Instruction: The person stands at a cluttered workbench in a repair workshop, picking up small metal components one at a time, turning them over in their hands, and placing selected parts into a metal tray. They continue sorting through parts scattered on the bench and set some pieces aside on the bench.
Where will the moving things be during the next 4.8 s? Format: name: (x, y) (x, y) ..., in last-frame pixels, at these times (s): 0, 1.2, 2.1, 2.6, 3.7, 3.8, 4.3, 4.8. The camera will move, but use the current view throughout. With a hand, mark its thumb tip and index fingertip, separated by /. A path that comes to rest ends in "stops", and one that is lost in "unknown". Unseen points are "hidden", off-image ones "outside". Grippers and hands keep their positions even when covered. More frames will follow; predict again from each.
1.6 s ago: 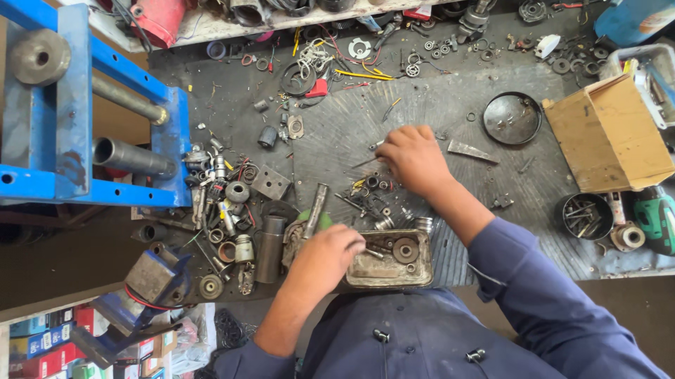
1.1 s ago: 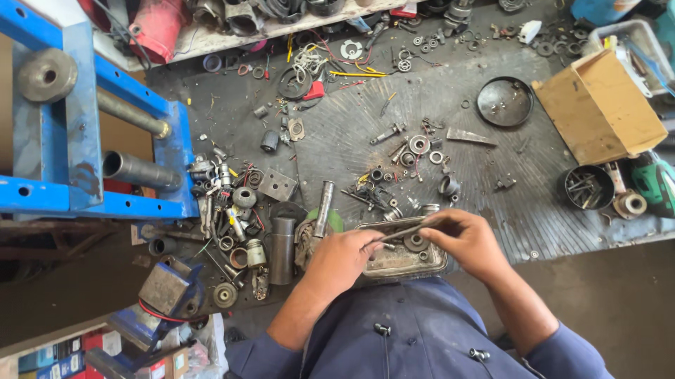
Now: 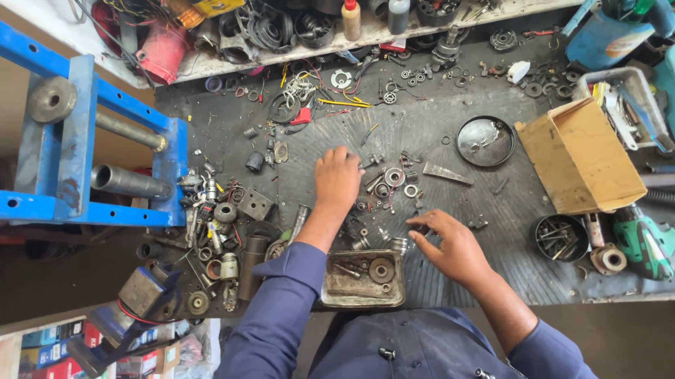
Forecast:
stepped steel shaft: (370, 162) (366, 237) (372, 283) stops
flat tapered steel wedge: (447, 174) (448, 173) (459, 181) (441, 172) stops
silver ball bearing: (393, 177) (393, 177) (393, 177) (393, 177) (374, 191) (372, 191) (358, 258) hidden
round steel pulley: hidden hidden (408, 189) (424, 195) (432, 195) (432, 196) (434, 196) (429, 209)
left hand: (366, 172)/(359, 159) (365, 239)/(364, 231) (367, 185)/(370, 177) (350, 194)/(353, 189) (383, 203)/(384, 187) (381, 196)/(385, 184) (367, 273)/(365, 264) (401, 248)/(392, 216)
right hand: (412, 236)/(412, 222) (459, 186)/(462, 170) (404, 197)/(393, 176) (429, 197)/(428, 175) (424, 206)/(426, 184) (423, 206)/(426, 185) (428, 207)/(433, 183) (448, 208)/(428, 206)

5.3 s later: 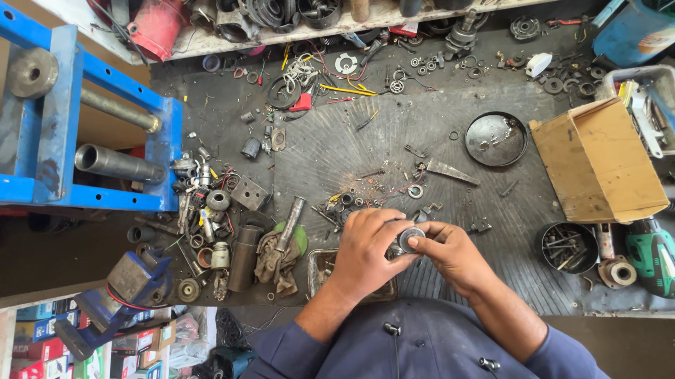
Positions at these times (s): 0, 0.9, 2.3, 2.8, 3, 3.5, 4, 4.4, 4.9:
rectangular metal tray: (353, 277) (353, 277) (353, 280) (369, 273) stops
round steel pulley: (411, 239) (465, 302) hidden hidden hidden hidden hidden hidden hidden
small black bushing: (346, 199) (346, 199) (346, 199) (346, 199) (345, 197) (363, 217) (396, 235) (401, 239) (411, 256)
left hand: (416, 258)/(409, 224) (435, 283)/(436, 236) (345, 315)/(361, 252) (347, 214)/(339, 193) (350, 206)/(345, 191) (347, 215)/(358, 213) (386, 245)/(392, 237) (396, 249)/(400, 239) (409, 272)/(399, 263)
right hand: (413, 239)/(407, 233) (465, 306)/(455, 290) (511, 289)/(526, 278) (385, 236)/(383, 218) (393, 234)/(392, 217) (402, 241)/(399, 220) (403, 249)/(398, 225) (410, 252)/(413, 245) (411, 275)/(410, 245)

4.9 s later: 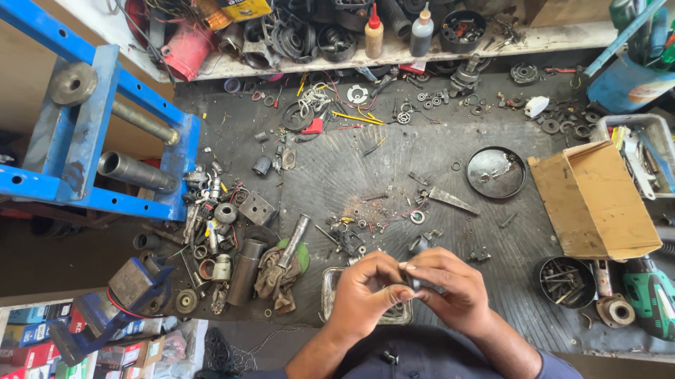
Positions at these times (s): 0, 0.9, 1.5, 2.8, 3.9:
small black bushing: (411, 279) (514, 74) (541, 34) stops
left hand: (409, 294)/(400, 285) (380, 268)/(377, 267) (367, 267)/(364, 266) (354, 224)/(354, 213) (364, 236)/(375, 232)
right hand: (411, 298)/(411, 269) (492, 60)/(508, 47) (548, 35)/outside (413, 260)/(416, 237) (410, 257)/(414, 235)

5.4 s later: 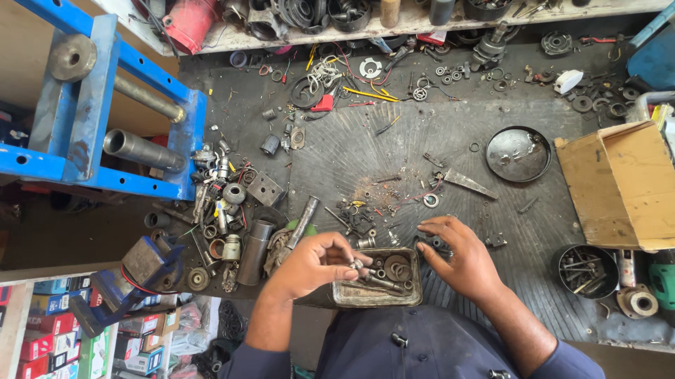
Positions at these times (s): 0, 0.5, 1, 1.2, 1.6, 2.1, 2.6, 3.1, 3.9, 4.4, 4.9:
grooved steel cylinder: (366, 243) (366, 243) (366, 243) (366, 243) (366, 243) hidden hidden hidden (347, 234) (364, 259) (406, 266)
grooved steel cylinder: (446, 259) (446, 259) (446, 259) (446, 259) (446, 259) (446, 259) (446, 259) (446, 259) (446, 259) (446, 260) (440, 276)
left hand: (352, 271)/(348, 260) (348, 237)/(345, 227) (367, 240)/(378, 230) (358, 240)/(373, 232) (366, 231)/(364, 223) (381, 235)/(381, 224) (356, 243)/(376, 241) (370, 248)/(360, 233) (333, 241)/(338, 221) (357, 244)/(374, 244) (406, 285)/(411, 251)
right hand: (420, 248)/(424, 228) (415, 249)/(417, 230) (403, 267)/(400, 251) (403, 263)/(401, 249) (402, 261)/(401, 246) (426, 238)/(420, 229) (496, 342)/(497, 328) (515, 356)/(537, 339) (459, 357)/(465, 334) (438, 277)/(444, 246) (431, 299)/(442, 266)

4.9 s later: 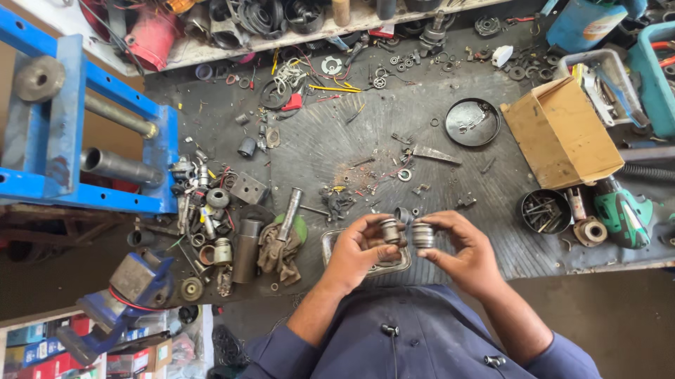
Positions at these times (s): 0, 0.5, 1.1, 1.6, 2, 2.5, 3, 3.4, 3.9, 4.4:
grooved steel cylinder: (391, 232) (386, 242) (359, 247) (339, 250) (339, 250) (339, 250) (339, 250) (339, 250) hidden hidden
grooved steel cylinder: (423, 236) (398, 243) hidden hidden hidden hidden hidden hidden hidden hidden
long shiny steel tube: (289, 214) (289, 214) (289, 214) (289, 214) (289, 214) (289, 214) (289, 214) (291, 207) (341, 239) (378, 265)
black plastic bracket: (339, 204) (339, 204) (339, 204) (336, 202) (307, 170) (303, 174) stops
long thin bolt: (314, 211) (314, 211) (314, 211) (314, 211) (314, 211) (342, 217) hidden hidden hidden hidden
left hand: (394, 248)/(393, 218) (380, 239)/(388, 224) (356, 273)/(349, 261) (339, 206)/(333, 197) (315, 197)/(317, 186) (342, 226)/(338, 221) (318, 217)/(309, 214) (296, 222)/(283, 210) (330, 248)/(331, 229) (371, 276)/(368, 260)
right hand: (418, 255)/(423, 224) (409, 261)/(406, 218) (399, 240)/(392, 220) (377, 203)/(371, 190) (391, 197)/(382, 185) (408, 197)/(405, 184) (415, 210)/(413, 197) (375, 254)/(376, 241) (375, 233)/(379, 221) (400, 227)/(400, 210)

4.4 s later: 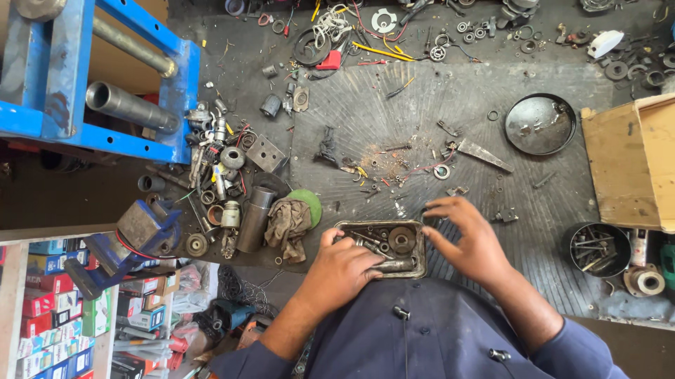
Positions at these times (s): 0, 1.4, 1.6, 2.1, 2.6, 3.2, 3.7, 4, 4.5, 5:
rectangular metal tray: (381, 251) (381, 251) (381, 251) (381, 251) (370, 251) (369, 249) (372, 252) (373, 251) (369, 248) (314, 230)
left hand: (381, 277)/(381, 260) (350, 281)/(355, 263) (351, 280)/(355, 259) (344, 258)/(343, 234) (342, 272)/(341, 247) (340, 274)/(340, 248) (339, 271)/(336, 248) (352, 273)/(353, 249) (229, 229)/(217, 219) (228, 180)/(216, 182)
right hand: (425, 233)/(429, 215) (461, 229)/(466, 208) (469, 229)/(474, 210) (460, 239)/(464, 222) (380, 286)/(378, 257) (383, 271)/(381, 249) (386, 255)/(375, 234) (390, 283)/(375, 235) (371, 279)/(359, 225) (307, 263)/(295, 208)

